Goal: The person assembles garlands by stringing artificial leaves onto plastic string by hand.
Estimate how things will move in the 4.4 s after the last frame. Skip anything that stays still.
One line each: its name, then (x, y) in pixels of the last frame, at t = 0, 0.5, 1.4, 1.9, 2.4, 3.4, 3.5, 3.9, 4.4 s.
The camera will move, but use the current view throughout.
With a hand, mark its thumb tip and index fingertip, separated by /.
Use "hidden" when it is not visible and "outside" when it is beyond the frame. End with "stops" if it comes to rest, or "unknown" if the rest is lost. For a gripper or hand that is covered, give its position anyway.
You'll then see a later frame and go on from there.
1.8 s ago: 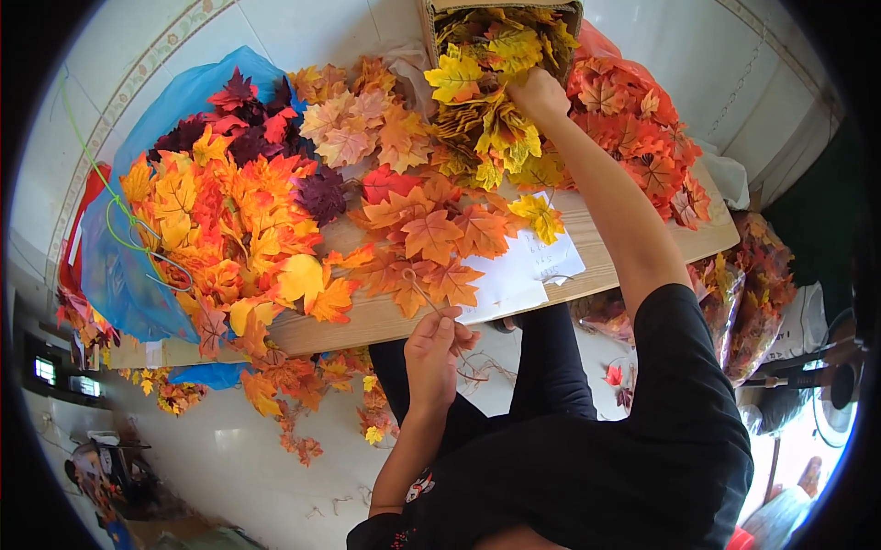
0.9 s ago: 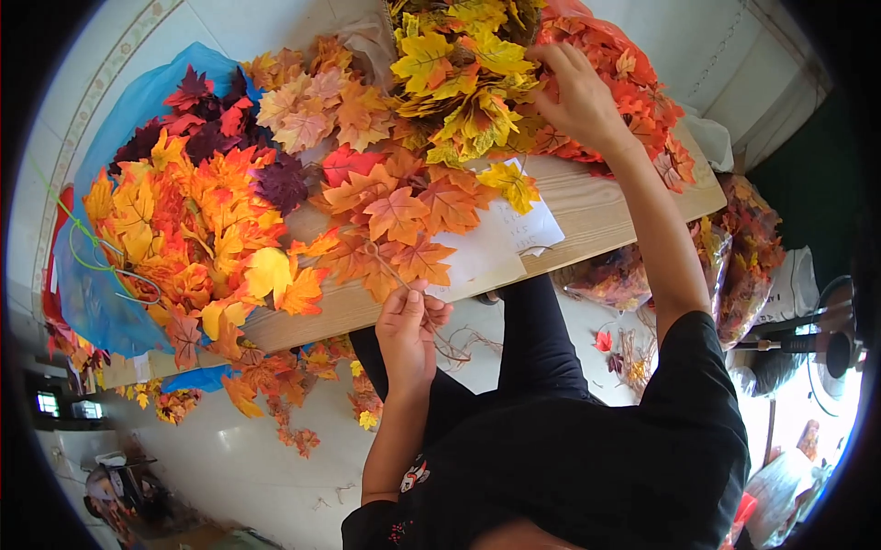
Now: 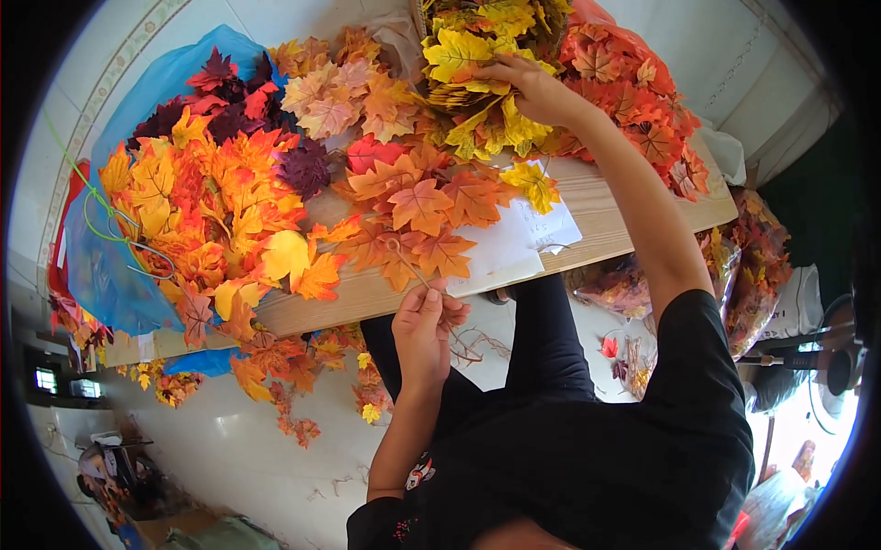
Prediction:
brown plastic garland string: (431, 291) (436, 290) (444, 289) (449, 289) hidden hidden (452, 292) (452, 289) (399, 275)
red-orange maple leaf sprig: hidden hidden hidden hidden hidden hidden (619, 109) (632, 89) (449, 305)
right hand: (526, 93)/(481, 66) (588, 68)/(568, 57) (603, 125)/(597, 118) (607, 117)/(602, 111) (617, 125)/(610, 121) (630, 125)/(627, 115) (634, 121)/(631, 112) (634, 87)/(631, 75) (493, 287)/(477, 285)

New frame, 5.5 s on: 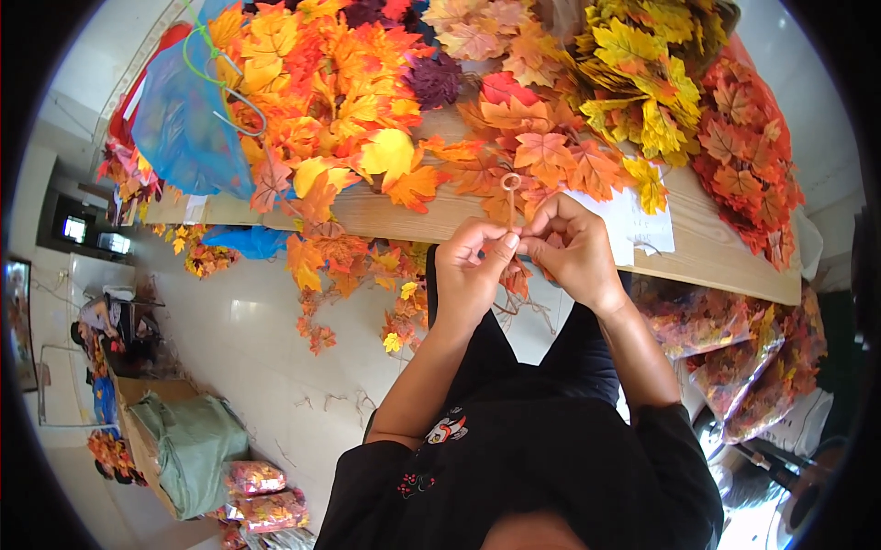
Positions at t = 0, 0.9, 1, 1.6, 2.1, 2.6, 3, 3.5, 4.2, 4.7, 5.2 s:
brown plastic garland string: (512, 234) (437, 254) (444, 254) (446, 254) (464, 252) (477, 234) (482, 241) (489, 260) (450, 244) (436, 187) (482, 186)
red-orange maple leaf sprig: (520, 272) (429, 195) (428, 174) (413, 186) (429, 176) (455, 180) (461, 186) (475, 201) (414, 168) (412, 116) (432, 136)
yellow maple leaf sprig: hidden hidden hidden hidden (656, 72) (507, 242) (496, 259) (494, 264) (478, 184) (416, 161) (422, 167)
orange maple leaf sprig: hidden hidden hidden hidden hidden hidden hidden hidden hidden (512, 190) (508, 232)
left hand: (513, 237)/(513, 238) (423, 232)/(437, 232) (417, 231)/(431, 231) (420, 231)/(430, 227) (436, 218)/(446, 214) (458, 201)/(467, 192) (464, 212)/(470, 197) (467, 223)/(474, 212) (437, 233)/(452, 232) (436, 186)/(437, 187) (482, 171)/(479, 185)
right hand: (523, 239)/(533, 230) (564, 71)/(556, 66) (571, 99)/(569, 90) (564, 90)/(571, 82) (681, 54)/(686, 50) (535, 215)/(527, 208) (499, 224)/(497, 218) (488, 227)/(486, 222) (535, 126)/(541, 114) (548, 161)/(537, 145) (507, 207)/(506, 196)

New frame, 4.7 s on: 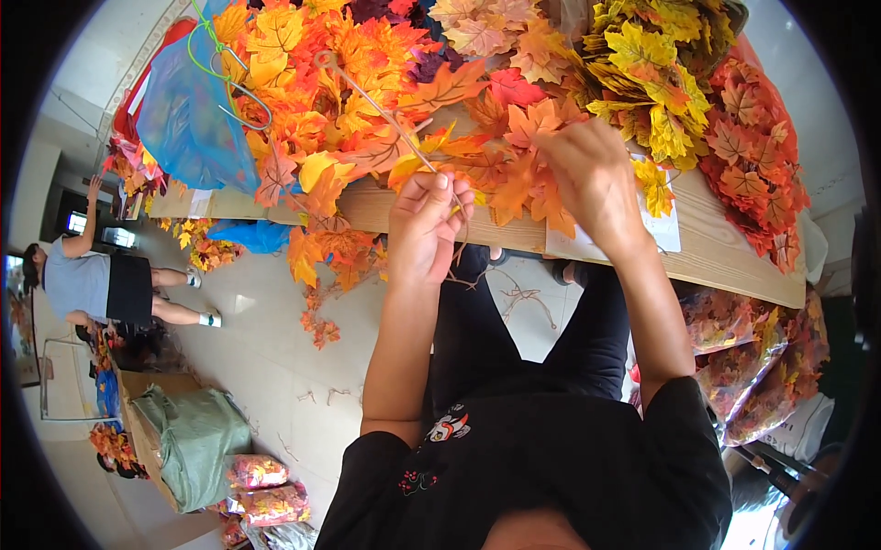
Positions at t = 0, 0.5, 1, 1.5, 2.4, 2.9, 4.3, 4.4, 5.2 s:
brown plastic garland string: (443, 181) (490, 181) (497, 183) (501, 197) (494, 270) (451, 285) (542, 356) (532, 351) (533, 330)
red-orange maple leaf sprig: (420, 110) (440, 130) (463, 133) (464, 96) (335, 170) (301, 263) hidden hidden hidden
yellow maple leaf sprig: (424, 155) (430, 161) (437, 160) (461, 150) (422, 217) (365, 211) (564, 339) (578, 349) hidden
orange maple leaf sprig: (520, 186) (515, 229) (517, 235) (521, 216) (467, 202) (377, 243) (615, 278) (601, 276) (537, 270)
left hand: (443, 181)/(445, 182) (490, 167)/(487, 180) (499, 177)/(492, 187) (492, 188)/(500, 187) (487, 235)/(497, 232) (430, 236)/(440, 228) (572, 314)/(576, 323) (551, 316)/(557, 320) (546, 285)/(556, 286)
right hand: (557, 158)/(547, 141) (515, 203)/(515, 192) (515, 203)/(518, 195) (523, 171)/(528, 169) (554, 66)/(534, 57) (503, 69)/(503, 64) (546, 305)/(564, 309) (546, 298)/(557, 301) (754, 153)/(757, 157)

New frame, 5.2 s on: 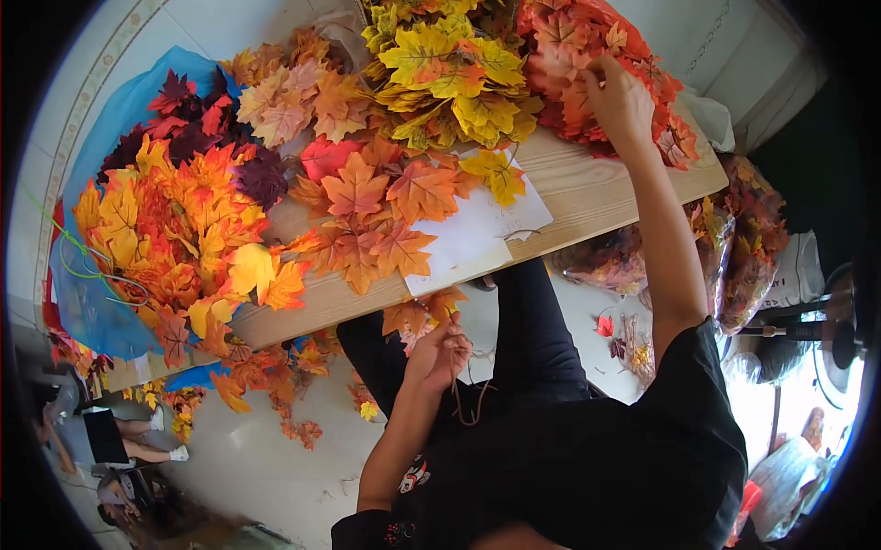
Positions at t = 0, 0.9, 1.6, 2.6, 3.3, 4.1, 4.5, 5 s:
brown plastic garland string: (454, 364) (433, 336) (440, 336) (435, 345) (443, 378) (469, 374) (474, 369) (466, 368)
red-orange maple leaf sprig: hidden hidden hidden (352, 392) (356, 362) (381, 324) (421, 308) (395, 324)
yellow maple leaf sprig: hidden hidden hidden (358, 340) (388, 329) hidden hidden hidden
orange maple leaf sprig: (429, 309) (389, 330) (399, 338) (435, 357) (419, 341) (447, 325) (463, 313) (432, 308)
red maple leaf sprig: (585, 85) (468, 333) (461, 344) (448, 336) (463, 355) (501, 343) (495, 352) (468, 308)
left hand: (445, 318)/(455, 314) (428, 310)/(430, 302) (432, 314)/(436, 310) (438, 334)/(433, 314) (458, 345)/(464, 341) (474, 340)/(487, 338) (500, 333)/(504, 339) (448, 327)/(452, 326)
right hand: (590, 79)/(597, 79) (479, 324)/(471, 319) (454, 323)/(452, 310) (454, 328)/(452, 316) (472, 327)/(461, 318) (487, 316)/(490, 311) (480, 316)/(471, 307) (260, 221)/(276, 214)

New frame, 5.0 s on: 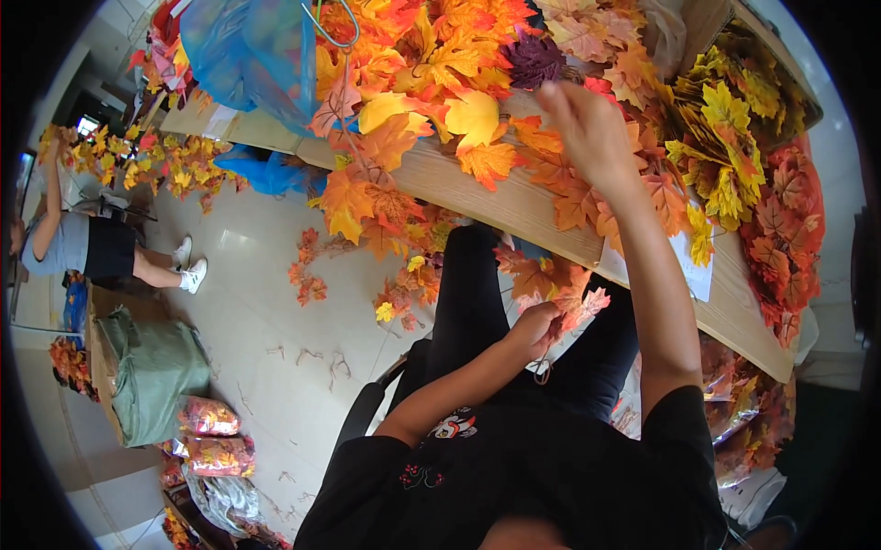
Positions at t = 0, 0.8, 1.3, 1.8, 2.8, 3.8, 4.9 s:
brown plastic garland string: (546, 351) (544, 350) (545, 352) (543, 352) (540, 350) (550, 324) (548, 334)
orange maple leaf sprig: (562, 282) (557, 286) (558, 288) (556, 287) (547, 285) (528, 273) (533, 284)
red maple leaf sprig: (589, 305) (589, 314) (588, 316) (587, 315) (585, 316) (581, 284) (584, 311)
yellow-orange leaf sprig: hidden hidden hidden hidden (550, 93) (558, 342) (558, 352)
left hand: (561, 307)/(564, 309) (560, 313)/(566, 317) (559, 316)/(565, 320) (558, 315)/(564, 320) (553, 311)/(560, 316) (552, 295)/(554, 290) (554, 313)/(555, 306)
right hand: (550, 94)/(554, 102) (513, 113)/(523, 99) (565, 94)/(557, 63) (526, 100)/(535, 84) (544, 46)/(549, 38) (565, 322)/(566, 316) (557, 328)/(554, 324)

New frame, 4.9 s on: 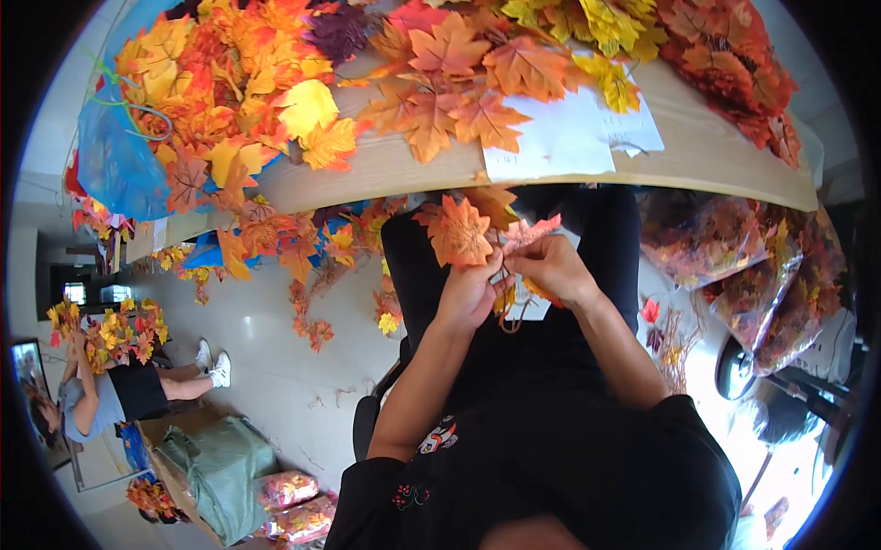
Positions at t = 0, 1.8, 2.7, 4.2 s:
brown plastic garland string: (504, 275) (514, 271) (509, 257) (513, 249)
orange maple leaf sprig: (458, 231) (481, 208) (480, 207) (442, 219)
red maple leaf sprig: (531, 231) (539, 217) (534, 212) (509, 199)
yellow-orange leaf sprig: (526, 289) (528, 269) (521, 262) (519, 225)
peach maple leaf sprig: hidden hidden outside (526, 291)
left hand: (497, 250)/(496, 241) (506, 252)/(522, 250) (502, 247)/(518, 240) (514, 241)/(517, 243)
right hand: (510, 263)/(508, 261) outside outside (532, 263)/(532, 256)

